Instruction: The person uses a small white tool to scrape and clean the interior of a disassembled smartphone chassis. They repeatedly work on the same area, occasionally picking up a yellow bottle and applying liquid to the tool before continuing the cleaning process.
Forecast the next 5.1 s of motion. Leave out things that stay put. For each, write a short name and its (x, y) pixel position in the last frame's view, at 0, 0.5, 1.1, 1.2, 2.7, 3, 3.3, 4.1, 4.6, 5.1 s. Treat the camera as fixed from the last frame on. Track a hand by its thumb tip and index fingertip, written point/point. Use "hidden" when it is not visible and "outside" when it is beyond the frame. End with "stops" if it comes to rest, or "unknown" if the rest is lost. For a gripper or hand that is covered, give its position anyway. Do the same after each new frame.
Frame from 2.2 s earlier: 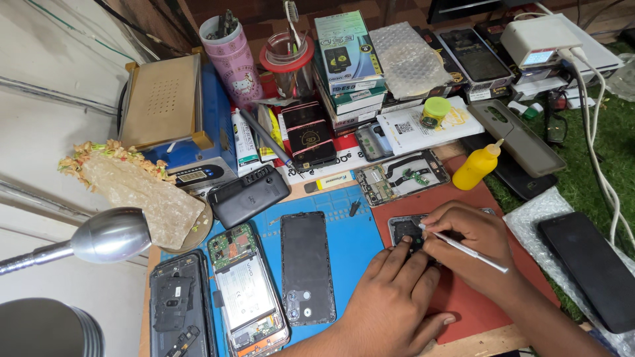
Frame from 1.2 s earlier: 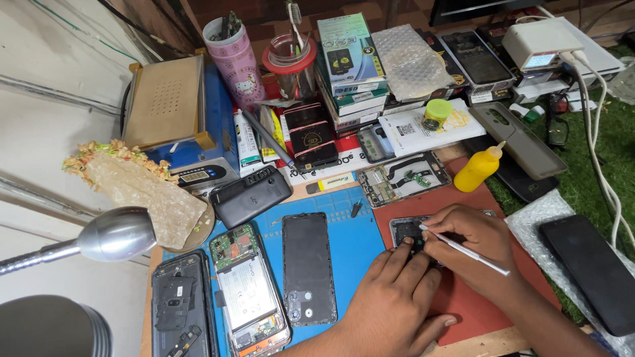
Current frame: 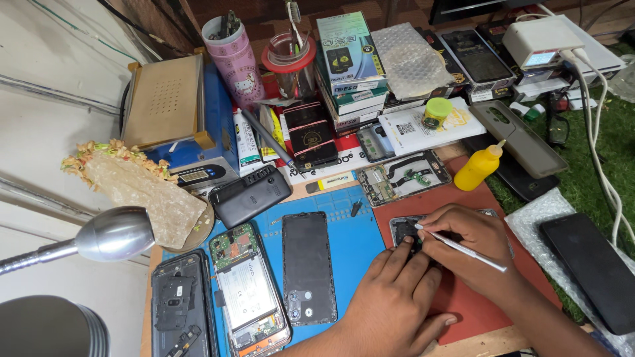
thin white scraping tool: (460, 248) (464, 248) (471, 247) (464, 249) (466, 250) (468, 251) (466, 253) (490, 236) stops
right hand: (424, 238)/(430, 230) (428, 239)/(433, 231) (434, 237)/(440, 229) (429, 240)/(435, 232) (431, 241)/(438, 232) (431, 239)/(442, 232) (431, 240)/(441, 231) (447, 222)/(452, 221) stops

